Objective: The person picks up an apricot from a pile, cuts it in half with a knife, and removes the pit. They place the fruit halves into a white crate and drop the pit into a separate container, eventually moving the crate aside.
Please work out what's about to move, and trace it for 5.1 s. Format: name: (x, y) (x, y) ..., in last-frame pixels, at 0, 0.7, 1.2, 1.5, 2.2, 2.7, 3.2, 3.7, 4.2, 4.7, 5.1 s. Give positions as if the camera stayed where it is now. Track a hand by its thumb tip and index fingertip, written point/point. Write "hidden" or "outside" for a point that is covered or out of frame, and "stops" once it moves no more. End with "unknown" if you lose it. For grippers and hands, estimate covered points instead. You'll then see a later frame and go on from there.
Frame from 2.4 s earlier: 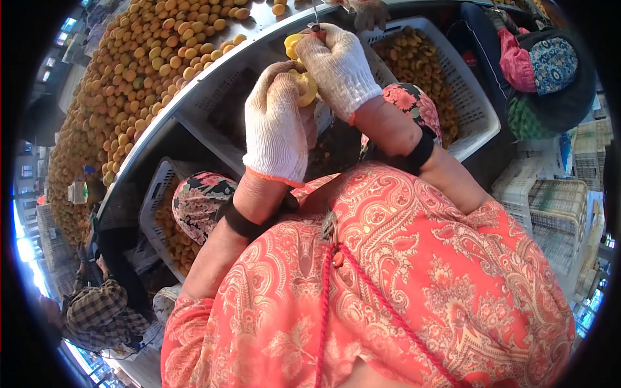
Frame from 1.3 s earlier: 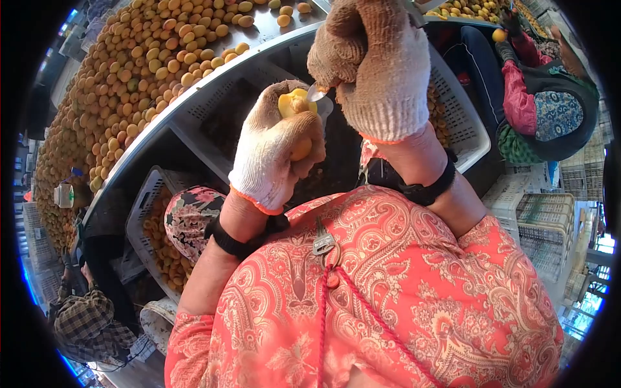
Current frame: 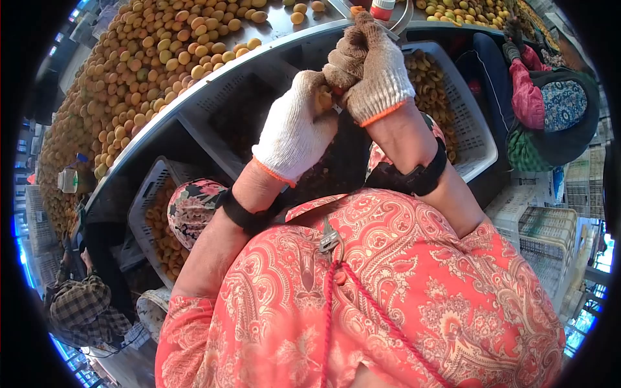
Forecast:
red-handled knife: (374, 29) (319, 66) (274, 107) (267, 96) (255, 109) (280, 58) (271, 92) (282, 83) (283, 71) (237, 117) (243, 121)
yellow apricot: (322, 100) (282, 111) (267, 153) (265, 147) (252, 126) (231, 117) hidden hidden hidden hidden hidden
orange apricot: hidden hidden hidden hidden hidden hidden hidden hidden (157, 78) (185, 103) (193, 105)
left hand: (328, 109)/(326, 82) (287, 111)/(298, 106) (257, 102)/(279, 110) (238, 94)/(273, 98) (242, 108)/(259, 109) (216, 111)/(226, 101) (113, 134)/(111, 128) (187, 59)/(182, 48) (153, 85)/(161, 70) (191, 115)/(186, 84) (200, 120)/(191, 85)
right hand: (359, 12)/(361, 42) (295, 84)/(282, 78) (276, 131)/(269, 114) (263, 117)/(263, 102) (266, 125)/(255, 104) (265, 76)/(265, 84) (270, 103)/(272, 103) (280, 93)/(289, 96) (281, 81)/(283, 87) (235, 137)/(250, 131) (241, 143)/(254, 132)

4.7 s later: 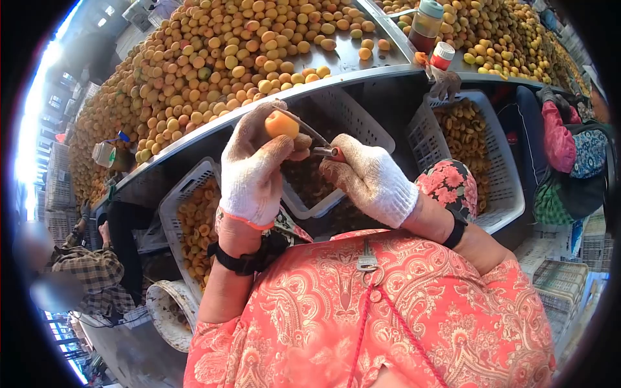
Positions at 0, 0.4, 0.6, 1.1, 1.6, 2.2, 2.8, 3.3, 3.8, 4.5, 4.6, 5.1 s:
red-handled knife: (327, 150) (332, 155) (334, 153) (334, 148) (336, 142) (340, 135) (362, 96) (398, 88) (415, 87) (417, 111) (412, 117) (396, 123)
orange apricot: (281, 125) (292, 130) (300, 126) (305, 116) (314, 108) (326, 113) (318, 118) (311, 122) (327, 131) (334, 124) (336, 124) hidden
left hand: (288, 139)/(282, 106) (299, 147)/(291, 110) (305, 133)/(296, 106) (305, 117)/(299, 92) (305, 107)/(326, 104) (311, 106)/(328, 111) (345, 129)/(347, 108) (297, 107)/(328, 108) (315, 119)/(350, 119) (327, 119)/(338, 104) (339, 124)/(345, 109) (256, 130)/(259, 131)
right hand: (324, 168)/(335, 165) (328, 175)/(339, 167) (331, 171)/(342, 165) (328, 163)/(339, 157) (332, 157)/(343, 149) (338, 149)/(347, 136) (346, 114)/(351, 122) (364, 102)/(365, 109) (380, 93)/(374, 96) (391, 86)/(384, 111) (387, 94)/(382, 113) (374, 110)/(366, 123)

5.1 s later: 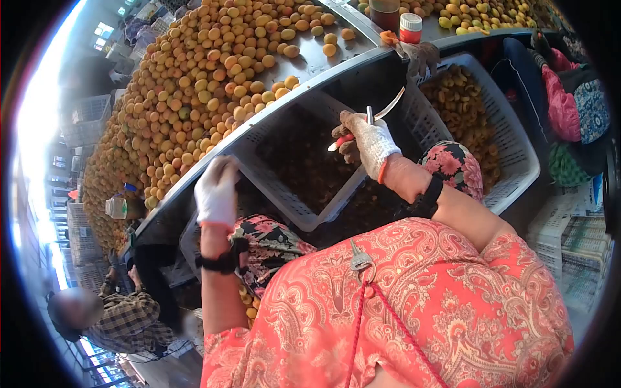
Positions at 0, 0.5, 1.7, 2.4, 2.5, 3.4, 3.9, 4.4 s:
red-handled knife: (371, 119) (340, 125) (316, 160) (301, 175) (298, 167) (294, 169) (314, 114) (319, 101)
orange apricot: hidden hidden (273, 154) (263, 165) (265, 158) (268, 149) (317, 160) (323, 145)
left hand: (232, 166)/(236, 165) (206, 134)/(204, 125) (277, 169)/(270, 137) (273, 172)/(258, 149) (263, 157)/(257, 140) (253, 152)/(274, 148) (320, 165)/(328, 165) (324, 148)/(333, 152)
right hand: (343, 113)/(340, 128) (324, 142)/(325, 143) (315, 175)/(321, 172) (297, 195)/(307, 200) (296, 191)/(310, 195) (292, 182)/(301, 181) (300, 135)/(311, 141) (312, 120)/(318, 126)

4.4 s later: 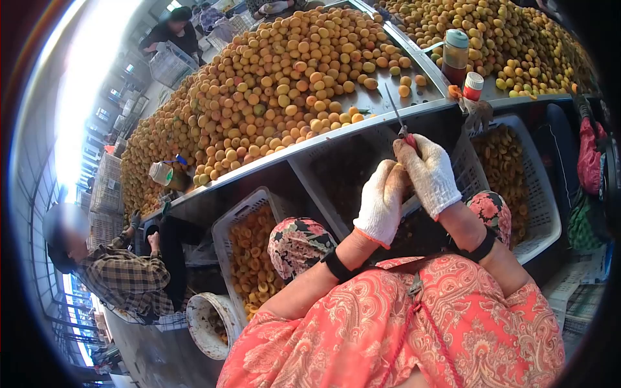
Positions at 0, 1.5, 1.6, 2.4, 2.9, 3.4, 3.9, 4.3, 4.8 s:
red-handled knife: (405, 132) (366, 156) (364, 158) (366, 171) (359, 174) (389, 157) (438, 166) (435, 176) (422, 182)
orange apricot: (400, 167) (364, 173) (362, 174) (360, 186) (364, 186) (360, 190) (360, 190) (357, 188) (360, 194)
left hand: (400, 169)/(405, 175) (359, 174)/(366, 182) (354, 170)/(370, 180) (339, 177)/(362, 193) (350, 175)/(358, 188) (349, 174)/(370, 178) (359, 188)/(369, 176) (365, 194)/(366, 178) (368, 197)/(371, 183)
right hand: (398, 145)/(398, 151) (370, 187)/(359, 178) (365, 187)/(356, 178) (363, 197)/(365, 186) (365, 201)/(365, 191) (375, 176)/(378, 174) (390, 167)/(390, 169) (381, 174)/(380, 183) (371, 182)/(376, 199)

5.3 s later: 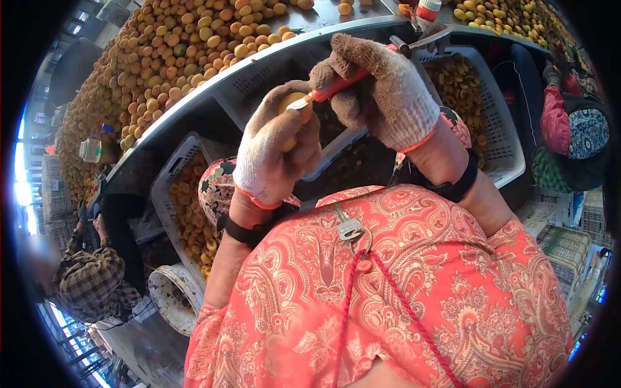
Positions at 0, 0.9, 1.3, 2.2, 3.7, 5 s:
red-handled knife: (393, 51) (399, 64) (385, 65) (369, 75) (326, 110) (453, 129)
orange apricot: (296, 108) (290, 108) (303, 83) (161, 190) hidden hidden
yellow-orange apricot: hidden hidden hidden hidden (179, 157) (344, 119)
left hand: (297, 116)/(313, 89) (300, 120)/(304, 95) (289, 83)/(315, 72) (135, 177)/(129, 174) (165, 160)/(177, 135) (381, 144)/(360, 91)
right hand: (347, 35)/(341, 71) (333, 56)/(325, 90) (362, 36)/(351, 56) (333, 85)/(334, 88) (322, 127)/(327, 126) (449, 156)/(442, 157)

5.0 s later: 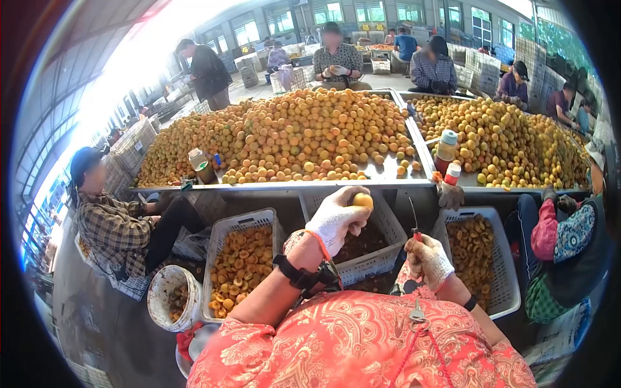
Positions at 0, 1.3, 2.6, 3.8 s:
red-handled knife: (416, 231) (358, 226) (352, 212) (351, 211)
yellow-orange apricot: (362, 203) (336, 201) (338, 181) (336, 187)
left hand: (370, 212)/(371, 198) (338, 213)/(338, 186) (339, 186)/(337, 157) (325, 182)/(342, 184)
right hand: (411, 244)/(410, 247) (354, 239)/(362, 241) (343, 224)/(352, 229) (342, 217)/(346, 228)

